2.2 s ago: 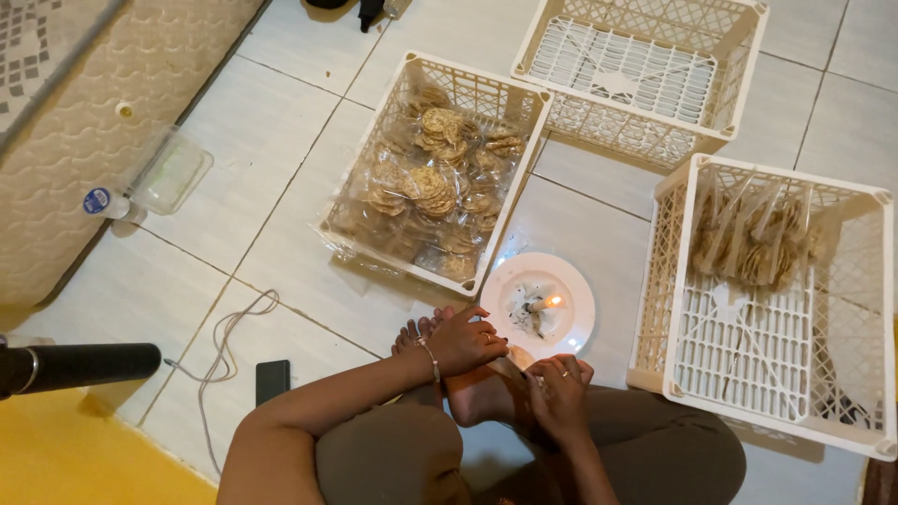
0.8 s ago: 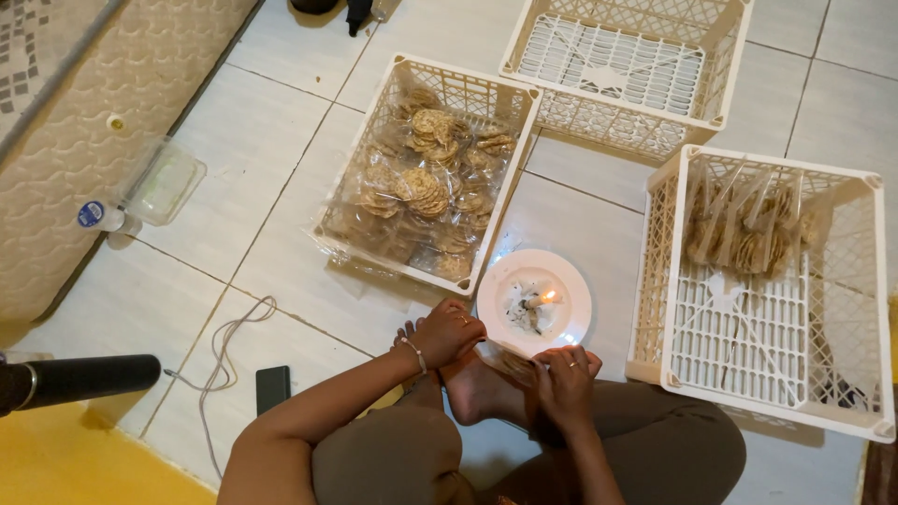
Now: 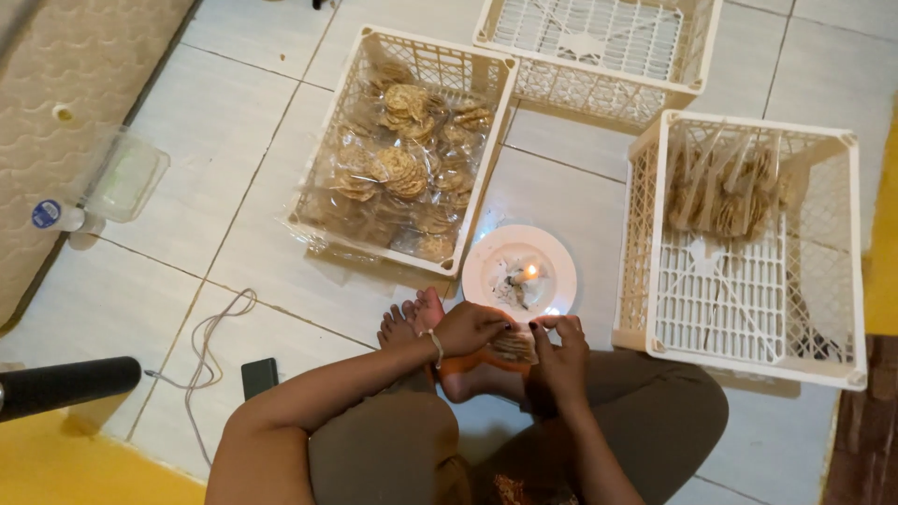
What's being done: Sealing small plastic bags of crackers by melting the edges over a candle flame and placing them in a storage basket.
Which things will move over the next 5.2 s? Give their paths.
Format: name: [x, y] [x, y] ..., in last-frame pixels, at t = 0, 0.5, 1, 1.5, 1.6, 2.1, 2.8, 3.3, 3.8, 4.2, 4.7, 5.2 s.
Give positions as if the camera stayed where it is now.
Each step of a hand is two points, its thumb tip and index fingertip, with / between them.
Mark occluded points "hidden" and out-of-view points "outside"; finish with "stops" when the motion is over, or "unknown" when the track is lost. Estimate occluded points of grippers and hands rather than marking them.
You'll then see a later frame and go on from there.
small clear plastic bag of crackers: [514, 342] [526, 334] [536, 326] [540, 320] [539, 316] [542, 311] [540, 312] [535, 314] [542, 308] [541, 307] [533, 311] [540, 311]
left hand: [499, 326]/[500, 313] [518, 313]/[523, 316] [527, 305]/[532, 304] [527, 298]/[532, 297] [528, 296]/[531, 295] [530, 293]/[532, 289] [526, 292]/[529, 289] [522, 297]/[526, 295] [531, 290]/[534, 286] [530, 287]/[533, 285] [524, 295]/[527, 293] [530, 295]/[537, 295]
right hand: [529, 322]/[527, 323] [548, 302]/[540, 305] [557, 293]/[553, 292] [560, 287]/[560, 286] [561, 286]/[560, 285] [562, 280]/[561, 277] [560, 279]/[559, 278] [557, 282]/[556, 284] [560, 274]/[561, 273] [560, 275]/[560, 273] [554, 279]/[554, 277] [567, 284]/[561, 283]

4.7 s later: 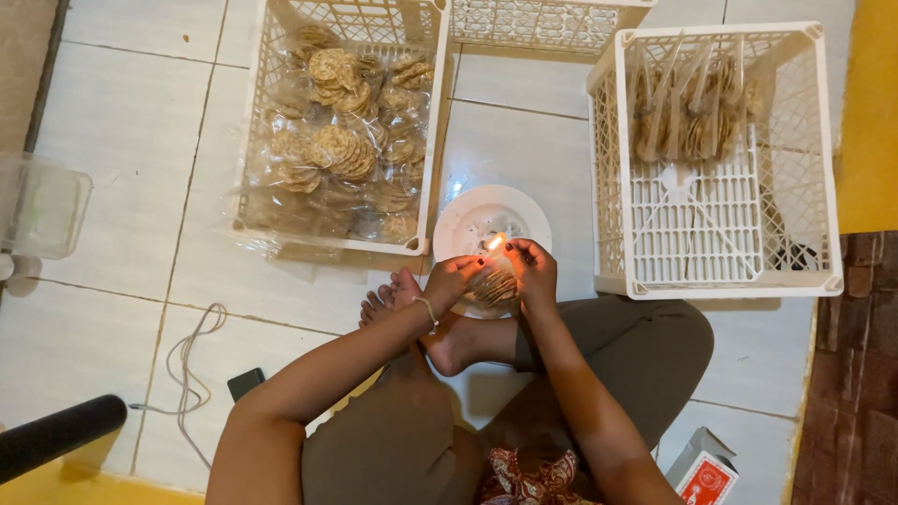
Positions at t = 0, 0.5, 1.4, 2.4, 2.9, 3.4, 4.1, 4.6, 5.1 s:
small clear plastic bag of crackers: [492, 282] [498, 283] [526, 320] [531, 326] [540, 330] [529, 329] [503, 287] [505, 267] [504, 267]
left hand: [481, 264]/[485, 260] [485, 268]/[493, 266] [510, 325]/[528, 322] [513, 327]/[536, 318] [509, 324]/[531, 318] [500, 303]/[512, 297] [485, 268]/[490, 265] [489, 250]/[493, 246] [487, 252]/[491, 249]
right hand: [508, 246]/[508, 244] [522, 249]/[516, 249] [540, 338]/[543, 326] [544, 337]/[549, 324] [557, 344]/[560, 306] [557, 301]/[544, 292] [520, 252]/[525, 247] [524, 229]/[539, 232] [523, 230]/[538, 234]

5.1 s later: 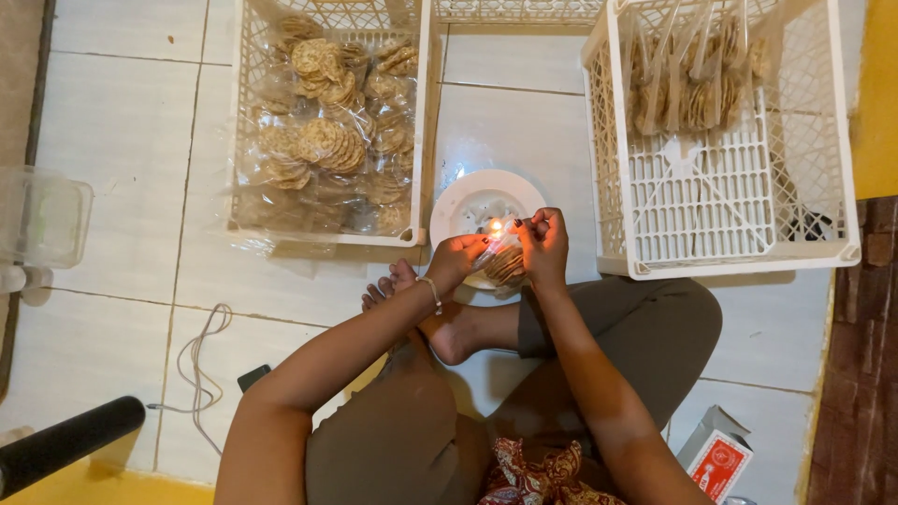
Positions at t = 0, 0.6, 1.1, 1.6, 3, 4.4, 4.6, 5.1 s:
small clear plastic bag of crackers: [502, 258] [499, 265] [497, 271] [493, 300] [520, 330] [492, 258] [493, 257] [499, 255]
left hand: [483, 243]/[489, 239] [480, 247]/[486, 245] [476, 255]/[481, 252] [477, 281]/[490, 280] [494, 306]/[511, 306] [471, 236]/[475, 236] [469, 234]/[472, 233] [475, 231]/[477, 231]
right hand: [519, 219]/[535, 222] [515, 224]/[532, 229] [512, 232]/[527, 234] [515, 274]/[524, 246] [530, 311]/[532, 287] [528, 220]/[536, 203] [532, 218]/[538, 202] [536, 218]/[545, 201]

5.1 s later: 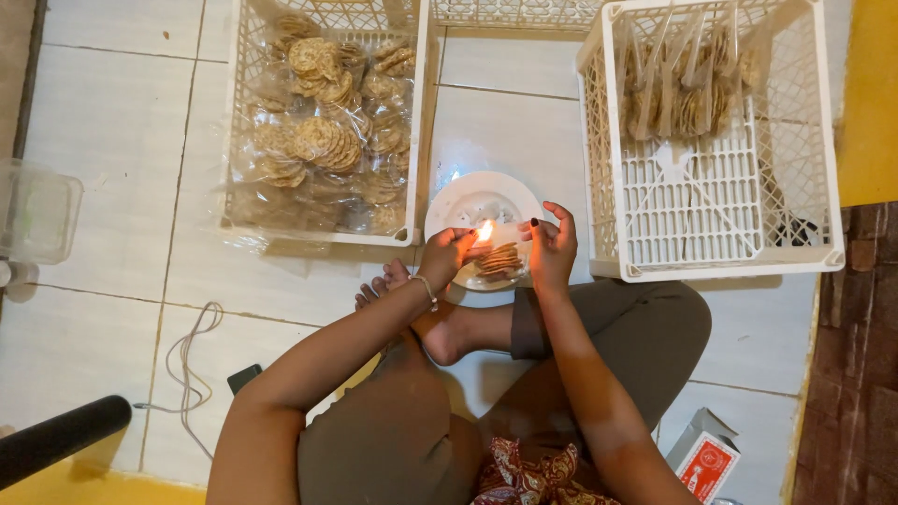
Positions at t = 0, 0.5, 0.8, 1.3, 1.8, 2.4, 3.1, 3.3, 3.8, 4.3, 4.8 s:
small clear plastic bag of crackers: [498, 258] [493, 258] [490, 260] [489, 261] [483, 263] [485, 260] [486, 260] [485, 262] [486, 260] [497, 262] [509, 282]
left hand: [475, 233]/[476, 233] [466, 233]/[466, 237] [462, 234]/[463, 237] [462, 236]/[462, 239] [457, 239]/[457, 242] [457, 235]/[457, 236] [454, 236]/[456, 237] [451, 237]/[454, 239] [452, 237]/[455, 238] [467, 235]/[469, 237] [488, 265]/[497, 261]
right hand: [536, 222]/[545, 205] [528, 222]/[536, 203] [525, 222]/[534, 204] [524, 225]/[534, 207] [515, 225]/[525, 209] [518, 221]/[528, 205] [516, 223]/[531, 211] [514, 223]/[529, 211] [516, 222]/[531, 211] [531, 225]/[546, 212] [544, 283]/[561, 231]

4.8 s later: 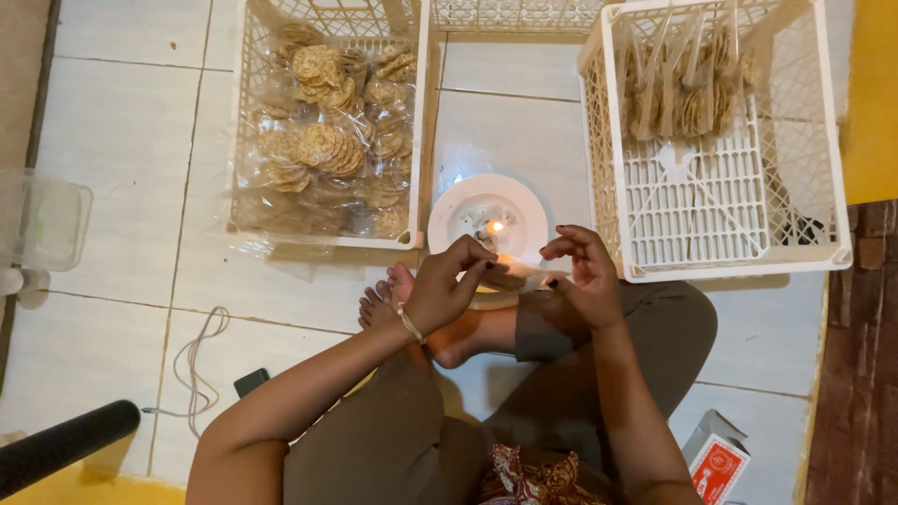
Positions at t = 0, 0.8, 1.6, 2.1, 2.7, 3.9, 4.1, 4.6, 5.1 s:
small clear plastic bag of crackers: [508, 276] [524, 300] [535, 300] [516, 293] [512, 293] [507, 299] stops
left hand: [487, 260]/[496, 256] [490, 280]/[501, 278] [492, 283]/[503, 280] [492, 280]/[505, 277] [491, 278]/[501, 277] [487, 281]/[496, 281] [486, 280]/[496, 282] [482, 277]/[490, 276] [483, 277]/[492, 274]
right hand: [543, 277]/[559, 226] [538, 329]/[539, 262] [522, 356]/[549, 237] [514, 289]/[526, 288] [515, 293]/[530, 282] [518, 289]/[523, 284] [523, 282]/[523, 286] [517, 287]/[527, 279] [529, 281]/[531, 285]

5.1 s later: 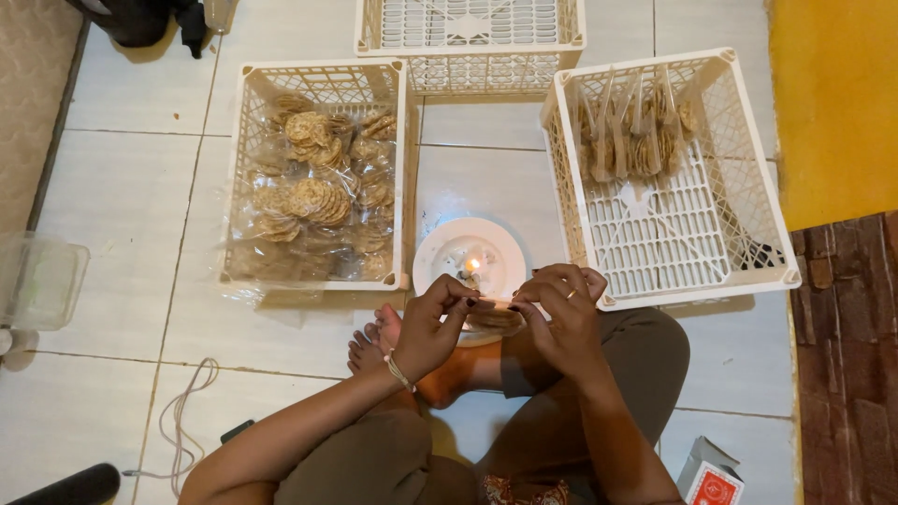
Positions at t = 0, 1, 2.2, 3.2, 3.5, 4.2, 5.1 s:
small clear plastic bag of crackers: [492, 316] [489, 307] [493, 287] [498, 279] [496, 279] [496, 280] [474, 293]
left hand: [470, 297]/[478, 294] [449, 285]/[444, 289] [463, 269]/[462, 270] [465, 263]/[464, 264] [462, 264]/[461, 265] [463, 264]/[462, 264] [449, 272]/[452, 269]
right hand: [511, 296]/[512, 300] [522, 277]/[514, 282] [524, 257]/[516, 259] [526, 251]/[518, 255] [524, 250]/[515, 254] [523, 250]/[516, 254] [498, 268]/[491, 273]

